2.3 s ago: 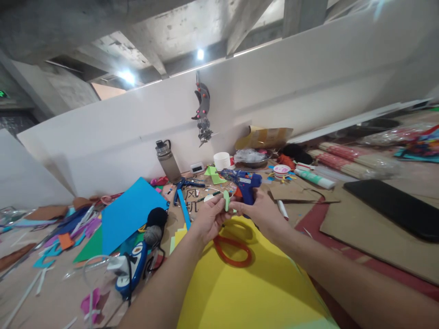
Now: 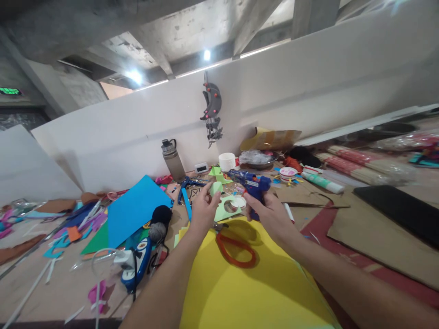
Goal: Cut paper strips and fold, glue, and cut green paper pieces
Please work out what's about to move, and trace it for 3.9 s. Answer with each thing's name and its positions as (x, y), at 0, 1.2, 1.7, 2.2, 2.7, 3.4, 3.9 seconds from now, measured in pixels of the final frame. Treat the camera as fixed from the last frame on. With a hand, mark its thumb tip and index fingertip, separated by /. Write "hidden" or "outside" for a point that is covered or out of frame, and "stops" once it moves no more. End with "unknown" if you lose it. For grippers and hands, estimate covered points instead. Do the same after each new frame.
blue hot glue gun: (254, 187) (244, 198) stops
light green paper circle: (217, 189) (208, 190) (208, 189) stops
left hand: (221, 191)/(215, 182) (209, 187)/(205, 184) (208, 186)/(203, 186) stops
right hand: (244, 193)/(245, 199) (236, 205)/(234, 205) (238, 206)/(235, 207) (238, 207)/(235, 208) (239, 207)/(235, 205) (238, 206)/(234, 205) (238, 209)/(234, 212)

